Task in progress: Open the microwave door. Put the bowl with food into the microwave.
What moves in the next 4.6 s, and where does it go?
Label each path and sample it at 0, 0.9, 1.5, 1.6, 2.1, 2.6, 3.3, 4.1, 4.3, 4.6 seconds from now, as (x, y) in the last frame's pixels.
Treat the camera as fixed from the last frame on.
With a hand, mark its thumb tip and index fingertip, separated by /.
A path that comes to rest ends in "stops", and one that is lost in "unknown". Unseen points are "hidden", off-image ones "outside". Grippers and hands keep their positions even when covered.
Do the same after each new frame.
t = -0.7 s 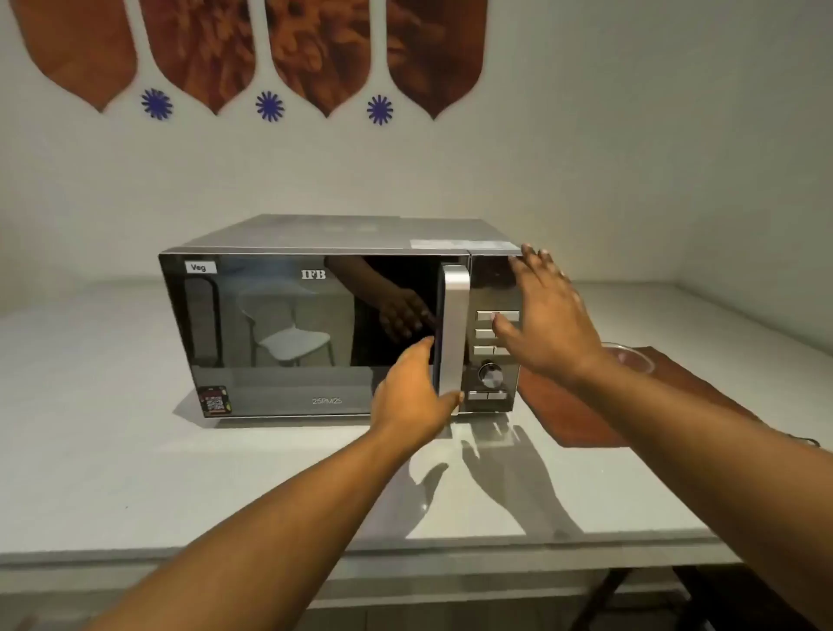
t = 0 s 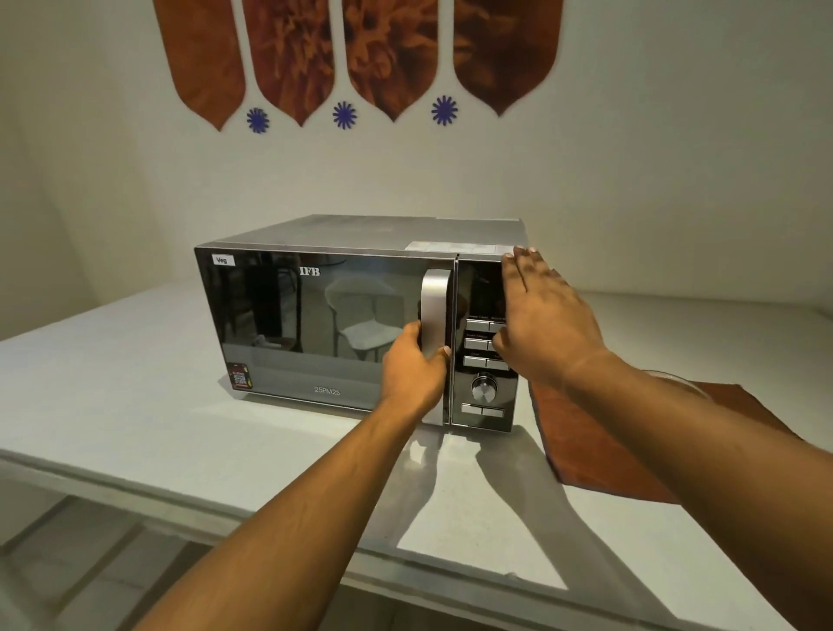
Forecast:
microwave door: (328, 333) (201, 407) (150, 395) stops
glass bowl with food: (677, 388) (677, 388) (677, 388) (677, 388) (647, 395) (456, 455) (351, 311) (362, 317) stops
left hand: (448, 347)/(432, 324) (138, 450)/(144, 453) (404, 444)/(353, 382) (452, 440)/(413, 379) (418, 428)/(389, 377) (363, 464)/(363, 359) (368, 333)/(342, 299) (372, 318)/(348, 298) (374, 323)/(349, 301) (376, 326)/(348, 302)
right hand: (496, 320)/(510, 247) (475, 340)/(510, 259) (582, 356)/(617, 307) (617, 379)/(656, 340) (629, 404)/(660, 413) (471, 550)/(460, 474) (388, 313)/(375, 317) (390, 310)/(391, 298) (393, 313)/(392, 304) (394, 313)/(387, 310)

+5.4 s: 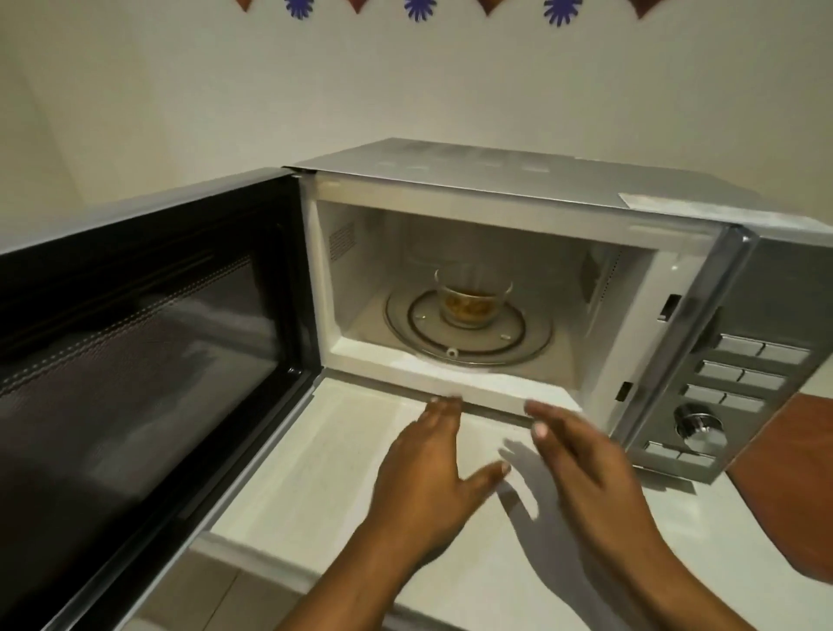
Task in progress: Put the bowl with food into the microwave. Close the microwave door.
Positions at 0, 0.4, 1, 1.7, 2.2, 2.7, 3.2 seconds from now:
microwave door: (150, 384) (150, 384) (144, 363) (385, 378) (450, 339) (445, 319) (455, 319)
left hand: (508, 455)/(457, 382) (503, 559)/(443, 462) unknown
right hand: (534, 425)/(521, 397) (568, 568)/(568, 487) (590, 605)/(570, 496) (760, 430)/(793, 346) outside/(832, 215) (694, 351)/outside (658, 417)/(781, 344)

